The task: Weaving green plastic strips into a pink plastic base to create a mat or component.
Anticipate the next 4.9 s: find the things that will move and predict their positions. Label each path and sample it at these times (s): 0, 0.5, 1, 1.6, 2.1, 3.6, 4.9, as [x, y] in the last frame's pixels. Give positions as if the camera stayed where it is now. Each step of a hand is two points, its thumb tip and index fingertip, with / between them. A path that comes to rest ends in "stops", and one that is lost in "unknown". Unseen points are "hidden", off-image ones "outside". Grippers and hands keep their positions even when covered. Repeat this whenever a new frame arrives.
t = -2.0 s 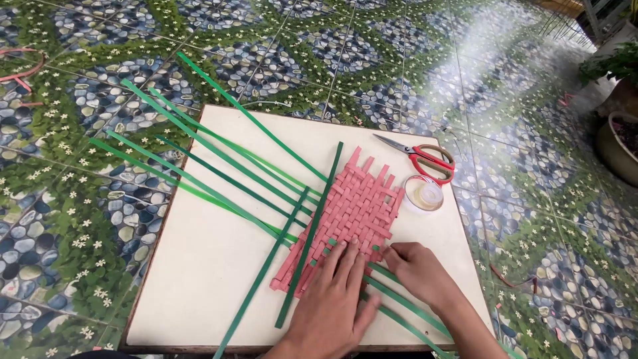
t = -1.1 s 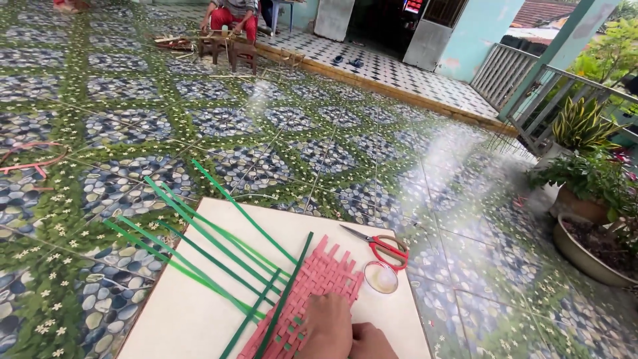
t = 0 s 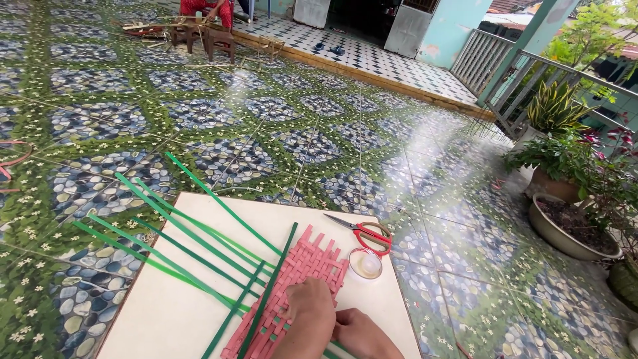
left hand: [303, 321]/[303, 309] [306, 316]/[306, 305] [309, 317]/[311, 285] [303, 325]/[310, 302] [295, 323]/[304, 300] [320, 310]/[309, 287] [288, 327]/[307, 290]
right hand: [329, 332]/[322, 336] [333, 332]/[324, 336] [333, 331]/[323, 333] [334, 320]/[322, 327] [332, 319]/[329, 320] [332, 328]/[337, 337] [332, 323]/[332, 335]

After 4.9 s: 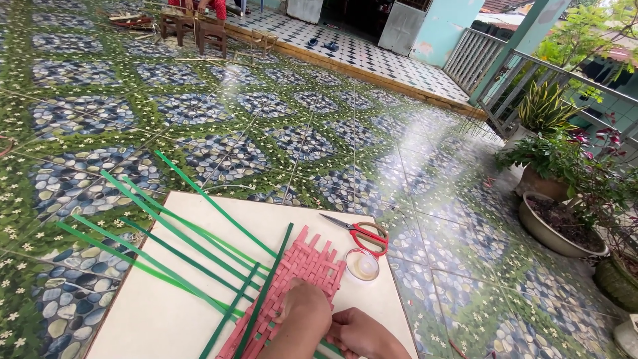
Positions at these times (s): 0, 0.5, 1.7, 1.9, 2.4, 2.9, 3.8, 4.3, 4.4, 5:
long light green plastic strip: hidden outside outside outside outside [311, 338] [312, 341] [316, 328] [316, 328] outside
left hand: [284, 333]/[303, 293] [306, 321]/[299, 294] [323, 322]/[314, 305] [302, 319]/[305, 302] [302, 319]/[304, 311] [300, 322]/[302, 308] [296, 322]/[302, 304] [290, 322]/[300, 312] stops
right hand: [329, 328]/[329, 341] [339, 335]/[335, 343] [328, 331]/[334, 346] [326, 331]/[337, 345] [321, 321]/[326, 341] [317, 323]/[331, 344] [313, 323]/[333, 340] [320, 325]/[334, 344] [325, 328]/[336, 345] [318, 327]/[333, 345]

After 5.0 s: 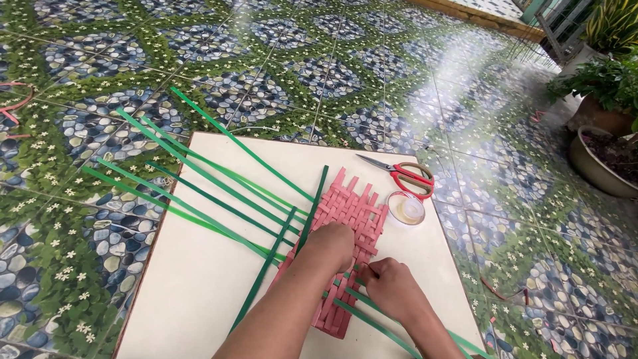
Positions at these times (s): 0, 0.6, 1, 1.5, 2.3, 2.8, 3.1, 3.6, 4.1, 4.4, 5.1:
long light green plastic strip: [449, 333] [436, 329] [438, 331] [465, 284] [361, 267] [360, 265] [361, 265] [454, 308] [466, 309] [449, 302] [463, 321]
left hand: [337, 262]/[343, 255] [339, 264]/[342, 257] [337, 264]/[342, 256] [343, 264]/[343, 255] [333, 266]/[341, 258] [334, 266]/[343, 257] [335, 263]/[341, 260] [332, 264]/[341, 262] [332, 262]/[342, 261] [343, 259]/[341, 269] [335, 253]/[344, 259]
right hand: [365, 269]/[382, 288] [365, 269]/[379, 288] [364, 265]/[382, 288] [370, 261]/[375, 272] [367, 265]/[380, 276] [371, 266]/[367, 272] [363, 265]/[368, 280] [372, 268]/[383, 281] [367, 267]/[378, 284] [363, 267]/[368, 283] [375, 275]/[395, 294]

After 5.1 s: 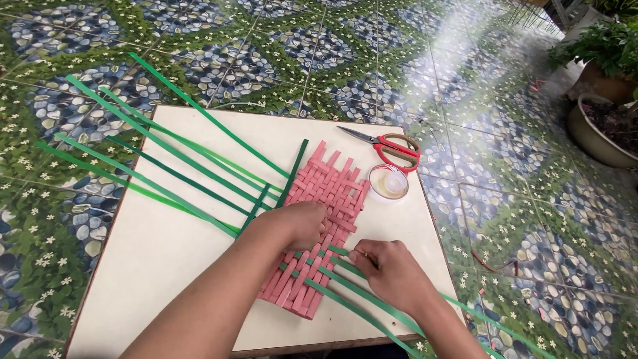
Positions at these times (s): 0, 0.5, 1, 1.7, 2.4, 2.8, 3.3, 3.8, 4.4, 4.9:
long light green plastic strip: [443, 297] [438, 295] [451, 320] [353, 266] [352, 267] [351, 267] [350, 267] [346, 266] [370, 270] [371, 258]
dark green plastic strip: [278, 206] [278, 206] [278, 206] [278, 206] [247, 211] [240, 219] stops
left hand: [310, 230]/[320, 236] [301, 235]/[323, 232] [300, 233]/[316, 228] [325, 234]/[319, 224] [319, 227]/[316, 216] [318, 231]/[320, 224] [309, 234]/[319, 225] [324, 233]/[321, 224] [285, 255]/[319, 219] [304, 252]/[311, 231]
right hand: [352, 253]/[373, 272] [349, 247]/[375, 262] [355, 253]/[370, 266] [355, 252]/[371, 260] [352, 252]/[371, 260] [359, 256]/[369, 260] [358, 252]/[365, 257] [354, 253]/[365, 264] [360, 270]/[367, 269] [366, 260]/[368, 264]

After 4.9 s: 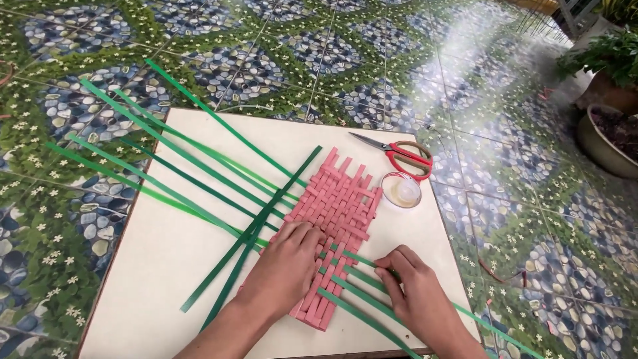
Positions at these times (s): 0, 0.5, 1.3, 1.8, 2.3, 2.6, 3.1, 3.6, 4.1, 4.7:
long light green plastic strip: [384, 268] [381, 275] [386, 274] [369, 264] [364, 257] [352, 255] [350, 258] [351, 256] [349, 256] [355, 263]
left hand: [316, 260]/[324, 239] [293, 258]/[317, 220] [315, 222]/[322, 228] [325, 245]/[318, 221] [325, 242]/[318, 218] [312, 233]/[313, 234] [317, 250]/[318, 246] [324, 252]/[322, 222] [331, 250]/[324, 229] [326, 246]/[321, 239]
right hand: [379, 269]/[381, 274] [372, 274]/[368, 265] [377, 274]/[380, 282] [375, 264]/[395, 281] [356, 254]/[380, 272] [358, 253]/[385, 273] [358, 254]/[386, 270] [360, 256]/[388, 270] [355, 256]/[383, 263] [362, 263]/[390, 279]

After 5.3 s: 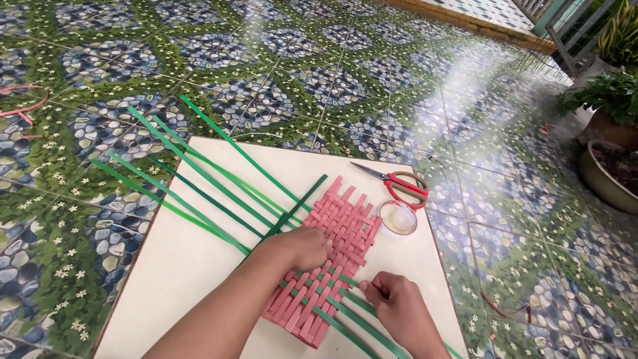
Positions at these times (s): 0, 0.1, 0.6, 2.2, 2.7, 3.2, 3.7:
left hand: [332, 243]/[326, 240] [332, 245]/[327, 237] [303, 276]/[310, 249] [302, 260]/[311, 260] [304, 251]/[316, 253] [304, 254]/[316, 252] [328, 283]/[322, 259]

